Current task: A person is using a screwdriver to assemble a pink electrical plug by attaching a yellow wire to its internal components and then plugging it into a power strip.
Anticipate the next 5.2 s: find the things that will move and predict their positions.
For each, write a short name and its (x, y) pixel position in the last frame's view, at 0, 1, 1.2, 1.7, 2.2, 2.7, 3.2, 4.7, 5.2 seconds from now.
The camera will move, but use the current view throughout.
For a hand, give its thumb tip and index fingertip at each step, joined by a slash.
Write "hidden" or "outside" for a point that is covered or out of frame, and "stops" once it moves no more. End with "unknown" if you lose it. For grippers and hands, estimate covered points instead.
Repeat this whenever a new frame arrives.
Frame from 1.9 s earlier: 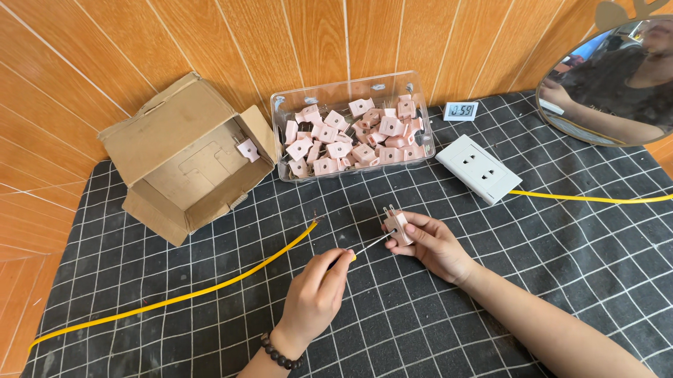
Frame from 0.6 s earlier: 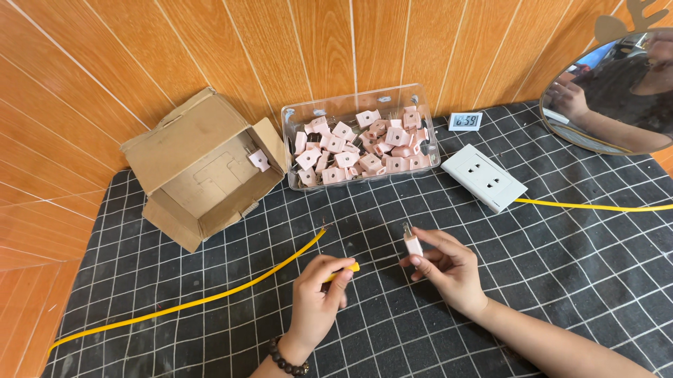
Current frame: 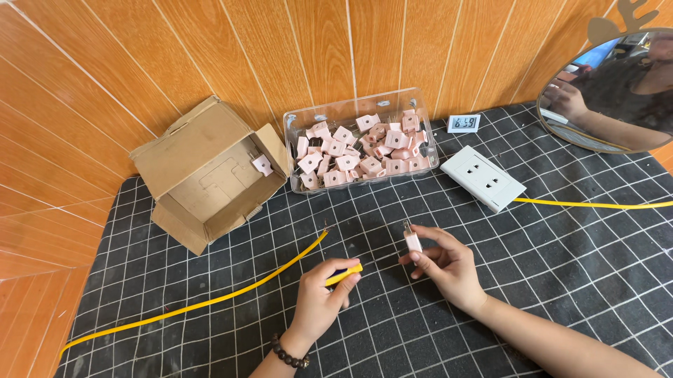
left hand: (357, 277)/(360, 265) (347, 266)/(355, 261) (346, 266)/(357, 266) (346, 266)/(356, 263) (347, 267)/(353, 258) (346, 264)/(350, 256) (356, 270)/(359, 260) (356, 277)/(364, 265) (352, 275)/(357, 257)
right hand: (413, 256)/(412, 227) (409, 256)/(406, 228) (408, 255)/(405, 227) (407, 254)/(403, 227) (406, 254)/(402, 226) (405, 250)/(404, 226) (405, 246)/(408, 222) (415, 237)/(397, 222) (410, 249)/(403, 219)

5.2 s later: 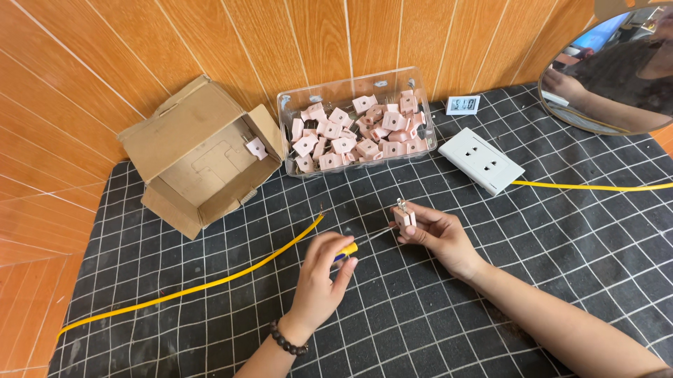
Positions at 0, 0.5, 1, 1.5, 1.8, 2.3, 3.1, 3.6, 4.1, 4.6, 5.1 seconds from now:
yellow-handled screwdriver: (352, 248) (351, 250) (350, 248) (351, 251) (350, 248) (351, 248) (352, 249) (350, 249) (336, 242) stops
pink plug housing: (405, 220) (403, 223) (402, 225) (404, 223) (403, 222) (404, 219) (430, 193) (408, 198) (408, 198) (384, 196) (377, 202)
pink plug cover half: hidden hidden hidden hidden hidden hidden (449, 191) (441, 191) (424, 212) hidden hidden
left hand: (348, 259)/(352, 242) (347, 256)/(353, 244) (344, 253)/(351, 243) (342, 252)/(353, 247) (347, 254)/(353, 242) (349, 255)/(352, 242) (349, 257)/(352, 243) (348, 258)/(351, 243) (335, 252)/(335, 235) stops
right hand: (407, 234)/(400, 203) (406, 233)/(399, 206) (406, 233)/(400, 207) (406, 233)/(401, 206) (406, 231)/(400, 206) (404, 231)/(404, 201) (429, 197)/(433, 181) (436, 196)/(434, 176) (422, 206)/(430, 221) (385, 191)/(390, 196) (386, 200)/(393, 185)

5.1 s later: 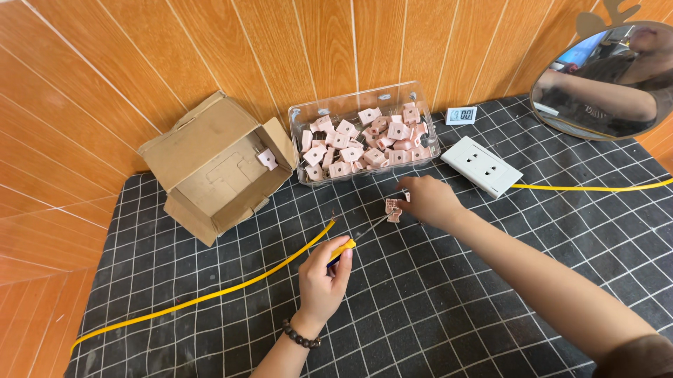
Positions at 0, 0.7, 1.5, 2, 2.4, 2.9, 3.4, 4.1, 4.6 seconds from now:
yellow-handled screwdriver: (350, 244) (350, 244) (350, 246) (352, 246) (356, 245) (362, 247) stops
pink plug cover half: hidden (416, 201) (401, 200) stops
metal plug prong: hidden hidden hidden (425, 196) (420, 198) (410, 221) stops
left hand: (350, 253)/(349, 239) (349, 254)/(349, 239) (349, 255)/(349, 241) (351, 255)/(352, 241) (353, 254)/(355, 240) (360, 254)/(363, 242) stops
right hand: (395, 204)/(400, 190) (410, 211)/(404, 180) (420, 204)/(409, 182) (431, 197)/(426, 194) (426, 198)/(422, 194) (417, 224)/(406, 223) stops

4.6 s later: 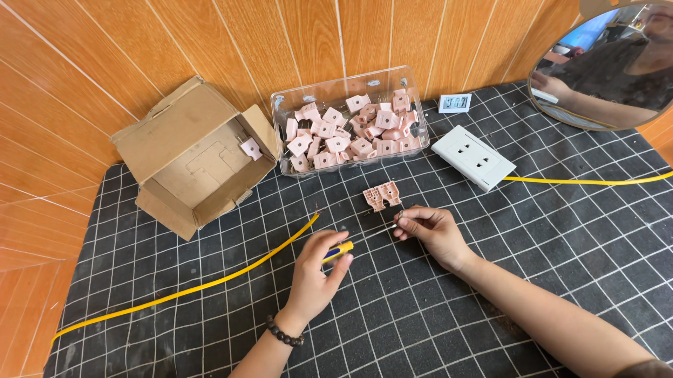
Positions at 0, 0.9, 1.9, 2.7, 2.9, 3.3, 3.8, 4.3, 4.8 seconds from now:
yellow-handled screwdriver: (348, 246) (346, 246) (343, 249) (334, 250) (334, 248) (335, 248) (336, 249) (338, 250) (342, 249)
metal plug prong: (396, 222) (396, 222) (394, 221) (382, 237) stops
metal plug prong: hidden hidden hidden (406, 211) (407, 208) (399, 225) (397, 224) (406, 218) (403, 224)
left hand: (344, 255)/(348, 240) (342, 252)/(346, 240) (334, 246)/(344, 247) (324, 246)/(334, 247) (324, 246)/(334, 246) (326, 247)/(335, 247) (326, 245)/(336, 246) (329, 247)/(340, 247) (342, 255)/(341, 245)
right hand: (401, 223)/(397, 219) (401, 223)/(396, 218) (398, 223)/(393, 221) (409, 218)/(405, 210) (408, 217)/(407, 208) (403, 232)/(395, 225) (401, 227)/(394, 223) (409, 219)/(398, 208) (409, 225)/(401, 220)

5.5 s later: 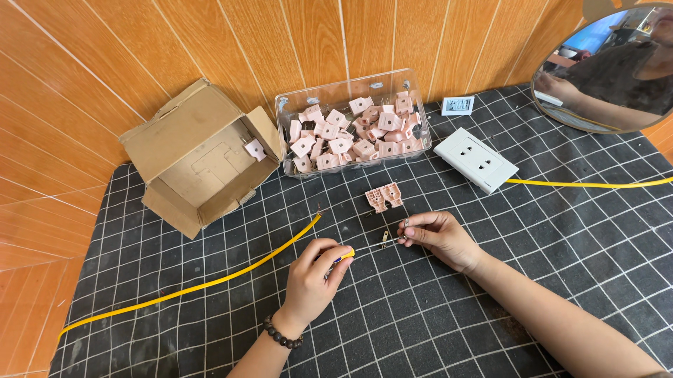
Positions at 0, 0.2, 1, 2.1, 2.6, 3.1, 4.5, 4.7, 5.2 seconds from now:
yellow-handled screwdriver: (349, 253) (351, 252) (346, 256) (348, 254) (345, 252) (345, 257) (322, 243) stops
yellow wire with stripped end: (203, 286) (203, 286) (203, 286) (203, 286) (203, 286) (203, 286) (201, 291) (214, 301) (219, 303)
metal plug prong: (403, 232) (403, 231) (404, 227) (404, 225) (402, 226) (400, 229) (401, 230) (399, 240) (397, 252)
left hand: (350, 259)/(350, 249) (349, 259)/(350, 250) (348, 259)/(356, 249) (353, 262)/(356, 247) (347, 258)/(352, 246) (340, 255)/(346, 246) (324, 242)/(331, 230) (360, 270)/(362, 257) (370, 279)/(373, 267)
right hand: (408, 233)/(401, 226) (408, 234)/(401, 227) (408, 227)/(405, 221) (407, 225)/(405, 219) (407, 226)/(404, 219) (404, 228)/(402, 222) (404, 227)/(400, 222) (404, 240)/(398, 235) (401, 252)/(394, 247)

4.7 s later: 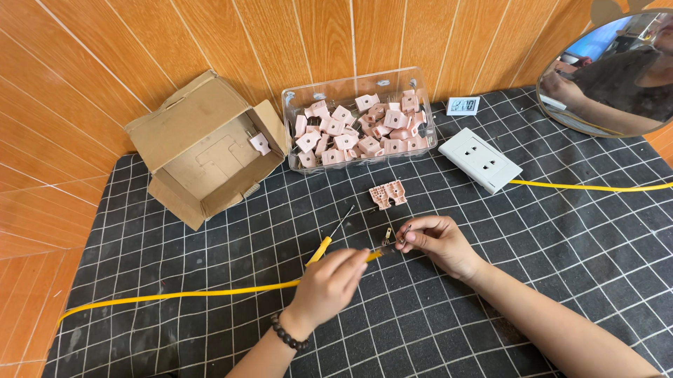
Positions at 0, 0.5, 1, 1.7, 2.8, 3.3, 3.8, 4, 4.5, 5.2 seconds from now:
yellow-handled screwdriver: (328, 239) (328, 239) (328, 239) (324, 230) (349, 247) stops
left hand: (364, 266)/(366, 253) (373, 275)/(377, 263) (375, 277)/(378, 265) (316, 240)/(319, 224) (345, 254)/(344, 246) (348, 256)/(346, 248) (347, 254)/(345, 246) (346, 255)/(343, 249) (348, 257)/(345, 247) (349, 257)/(347, 240)
right hand: (408, 238)/(402, 232) (404, 249)/(398, 244) (402, 247)/(393, 243) (408, 226)/(402, 222) (405, 229)/(399, 225) stops

